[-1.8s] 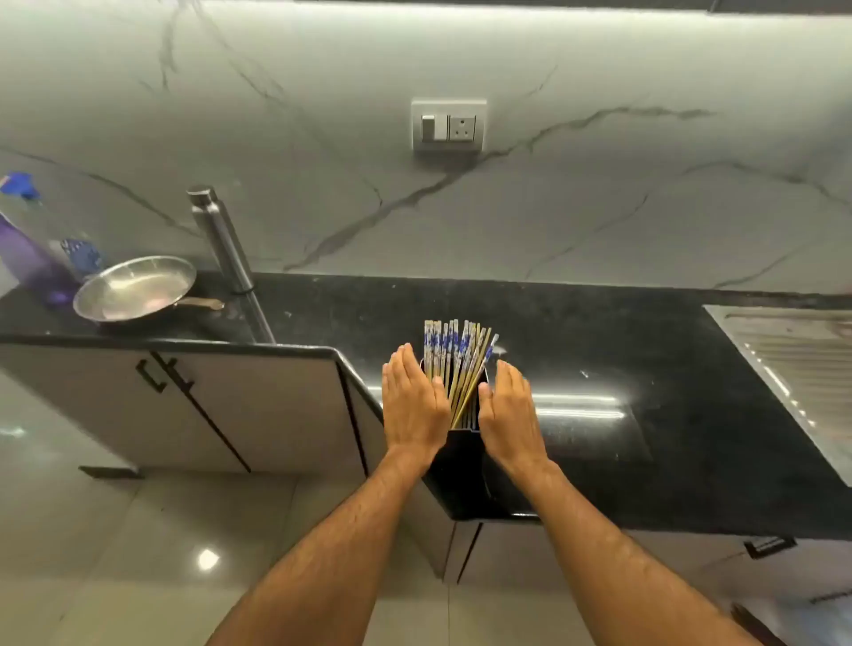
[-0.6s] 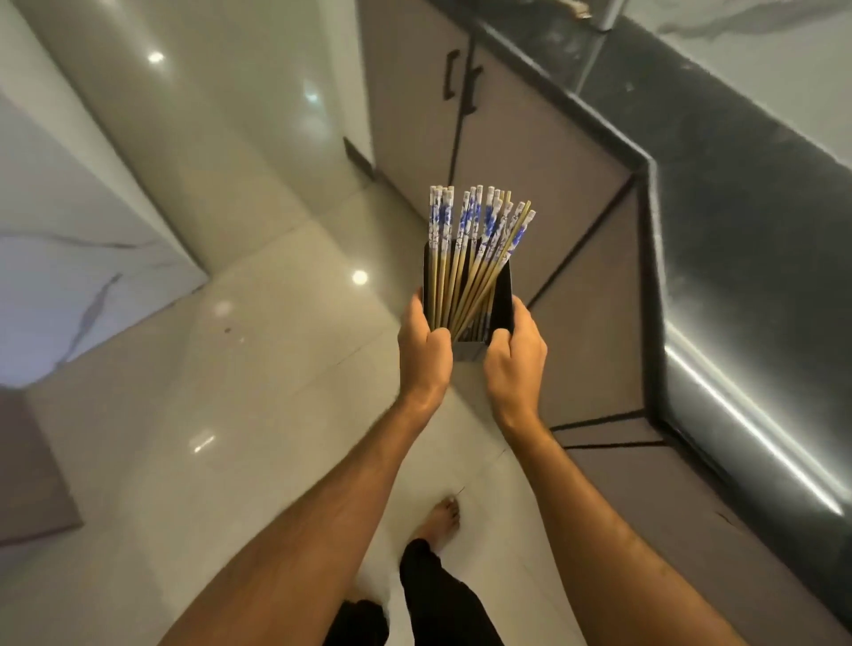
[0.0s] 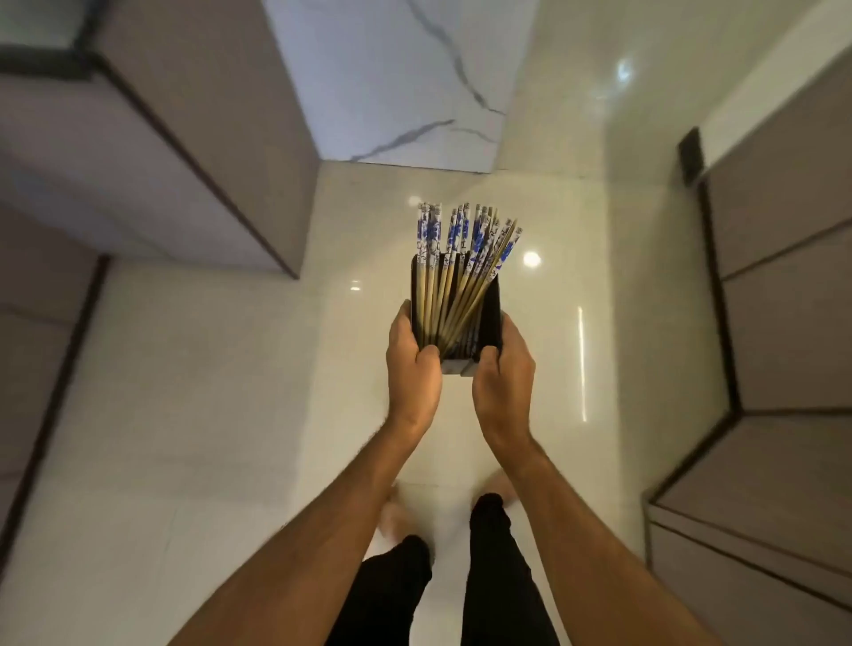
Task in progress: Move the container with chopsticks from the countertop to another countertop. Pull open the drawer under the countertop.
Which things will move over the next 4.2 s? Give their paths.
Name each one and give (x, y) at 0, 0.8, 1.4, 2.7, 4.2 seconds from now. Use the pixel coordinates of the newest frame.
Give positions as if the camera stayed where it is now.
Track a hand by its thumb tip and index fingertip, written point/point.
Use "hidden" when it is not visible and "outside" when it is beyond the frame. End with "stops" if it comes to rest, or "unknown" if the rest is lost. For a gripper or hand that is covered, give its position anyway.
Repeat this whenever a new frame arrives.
black chopstick container: (457, 324) outside outside outside outside
left hand: (431, 350)/(430, 298) outside outside outside outside
right hand: (493, 353)/(483, 308) outside outside outside outside

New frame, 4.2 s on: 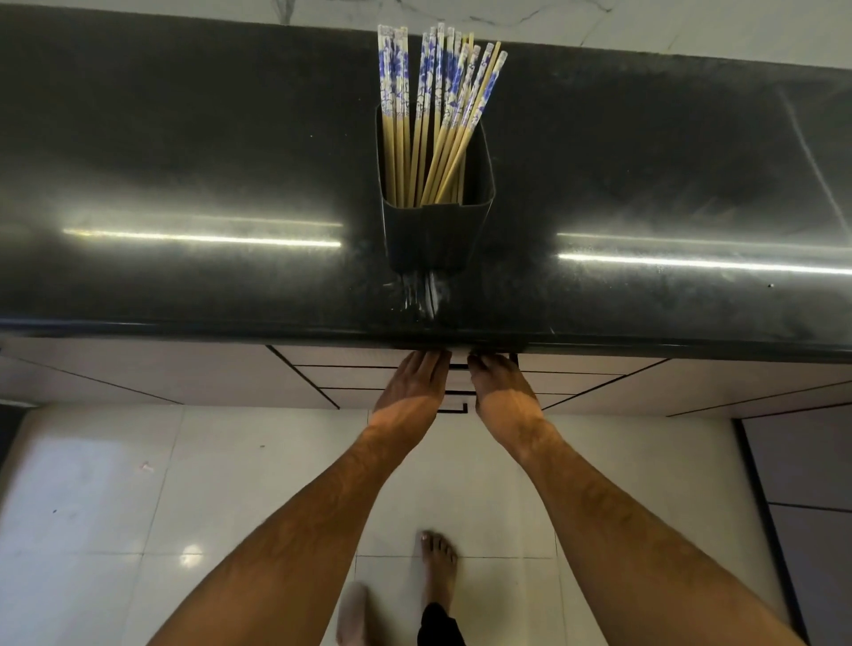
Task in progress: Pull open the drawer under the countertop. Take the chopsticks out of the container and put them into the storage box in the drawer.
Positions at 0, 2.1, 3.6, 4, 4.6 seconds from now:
drawer with black handle: (462, 360) (479, 581) (471, 389) stops
left hand: (431, 391)/(441, 341) outside/(476, 621) outside (480, 548)/(436, 459) (456, 191)/(414, 111)
right hand: (484, 392)/(473, 354) outside/(492, 641) outside/(616, 627) (583, 573)/(645, 455) (500, 185)/(533, 119)

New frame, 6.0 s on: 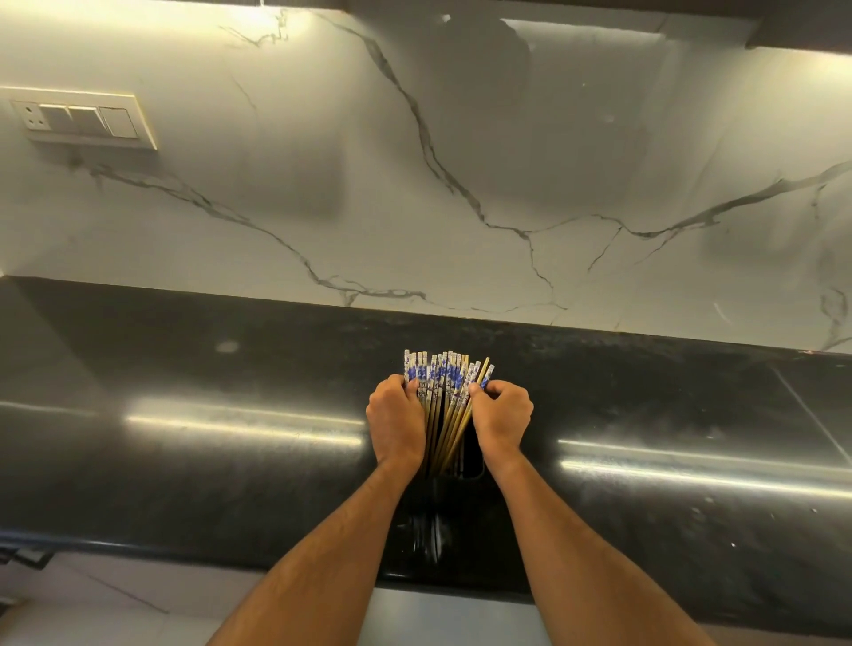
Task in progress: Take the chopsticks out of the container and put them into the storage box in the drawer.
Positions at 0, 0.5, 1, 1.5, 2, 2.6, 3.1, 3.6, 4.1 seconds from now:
bunch of blue-patterned wooden chopsticks: (461, 406) (464, 402) (523, 324) (484, 392) (486, 404) (485, 418) (488, 439) (505, 457) (477, 449)
left hand: (410, 380)/(411, 386) (421, 363)/(429, 378) (407, 321)/(420, 322) (427, 381)/(442, 361) (431, 391)/(444, 373) (424, 383)/(443, 377) (437, 379)/(458, 379) (480, 403)/(497, 395) (445, 384)/(454, 382)
right hand: (474, 386)/(470, 399) (478, 371)/(477, 371) (572, 329)/(599, 326) (540, 387)/(558, 383) (544, 406)/(556, 404) (559, 411)/(571, 407) (612, 345)/(622, 325) (490, 397)/(494, 380) (545, 366)/(545, 356)

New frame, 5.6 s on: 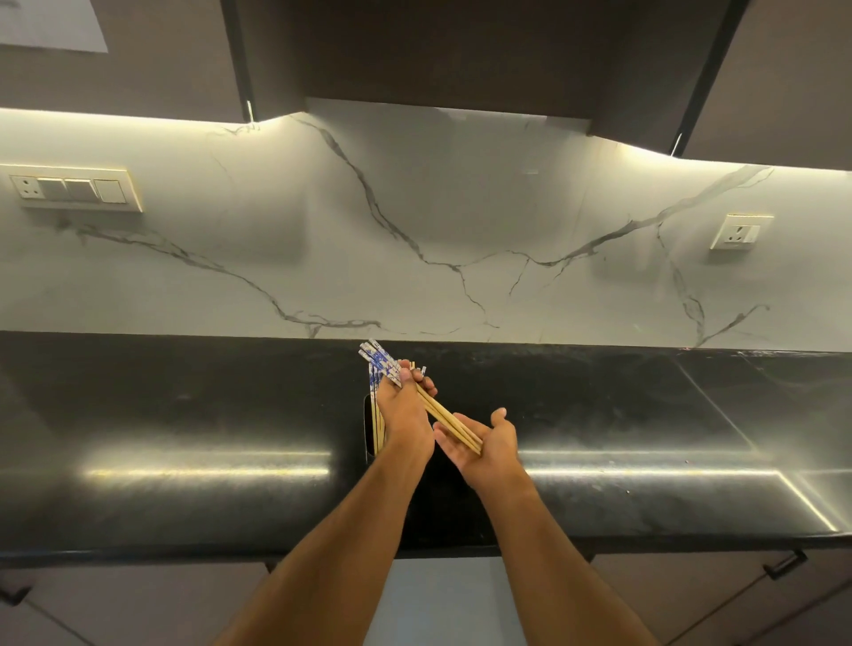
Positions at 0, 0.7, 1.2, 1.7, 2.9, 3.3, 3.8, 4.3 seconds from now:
bunch of blue-patterned wooden chopsticks: (423, 398) (402, 458) (430, 546) outside outside outside outside outside
left hand: (404, 372)/(413, 365) (436, 459)/(441, 451) (421, 562)/(430, 544) outside outside outside outside (428, 642)/(418, 615)
right hand: (497, 409)/(448, 423) (466, 456)/(452, 430) (472, 556)/(464, 539) outside outside outside outside (474, 644)/(486, 605)

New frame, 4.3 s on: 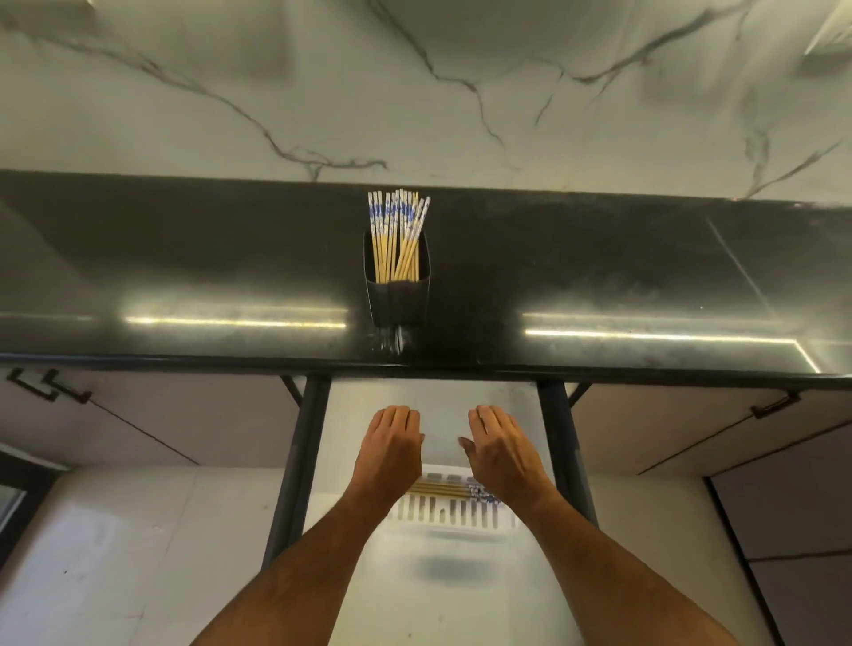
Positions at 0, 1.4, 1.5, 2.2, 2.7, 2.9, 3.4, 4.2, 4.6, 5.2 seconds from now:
bunch of blue-patterned wooden chopsticks: hidden hidden hidden (389, 223) (384, 184) (392, 170) (447, 222) (481, 295) (504, 301) (496, 309)
left hand: (423, 439)/(415, 420) (377, 220)/(375, 221) (381, 219)/(380, 224) (377, 214)/(378, 223) (385, 169)/(392, 172) (397, 151)/(404, 152) (457, 157)/(459, 189) (496, 242)/(495, 249) (508, 277)/(513, 285) (473, 319)/(478, 321)
right hand: (464, 443)/(477, 417) (414, 216)/(439, 204) (414, 214)/(438, 205) (415, 216)/(417, 214) (400, 168)/(402, 150) (408, 150)/(412, 120) (466, 177)/(479, 151) (492, 223)/(510, 198) (516, 212)/(539, 179) (494, 305)/(485, 276)

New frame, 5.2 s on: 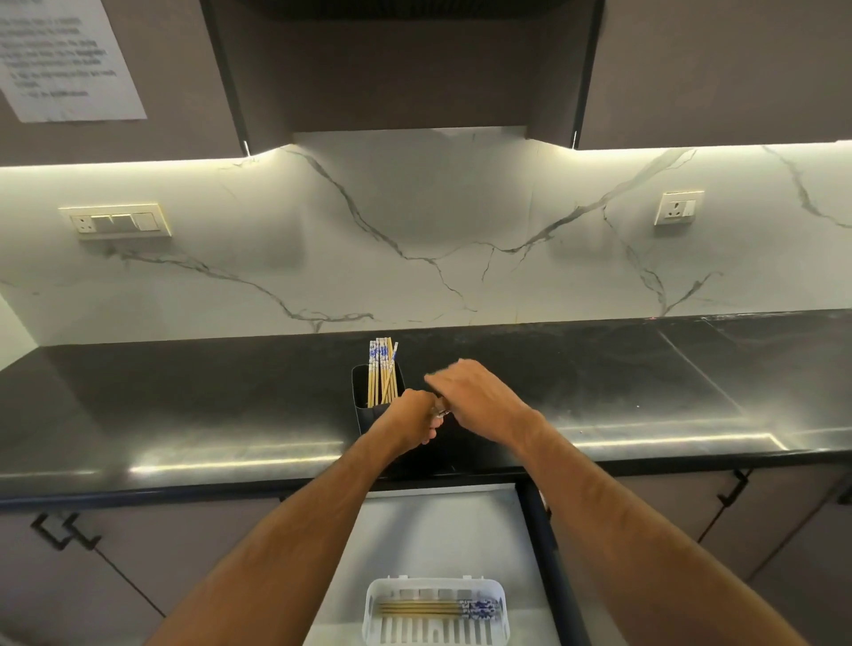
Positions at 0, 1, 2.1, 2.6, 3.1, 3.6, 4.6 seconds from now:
bunch of blue-patterned wooden chopsticks: (437, 408) (429, 593) (434, 621) (429, 612) (429, 612) hidden hidden
left hand: (433, 421)/(437, 423) (403, 598)/(412, 604) (397, 614)/(406, 609) (420, 569)/(414, 551) (393, 398)/(386, 384) (383, 351)/(372, 341) (374, 352)/(375, 350)
right hand: (444, 409)/(436, 388) (463, 598)/(461, 595) (468, 620)/(464, 617) (445, 561)/(452, 538) (419, 412)/(428, 382) (382, 363)/(385, 341) (379, 336)/(374, 330)

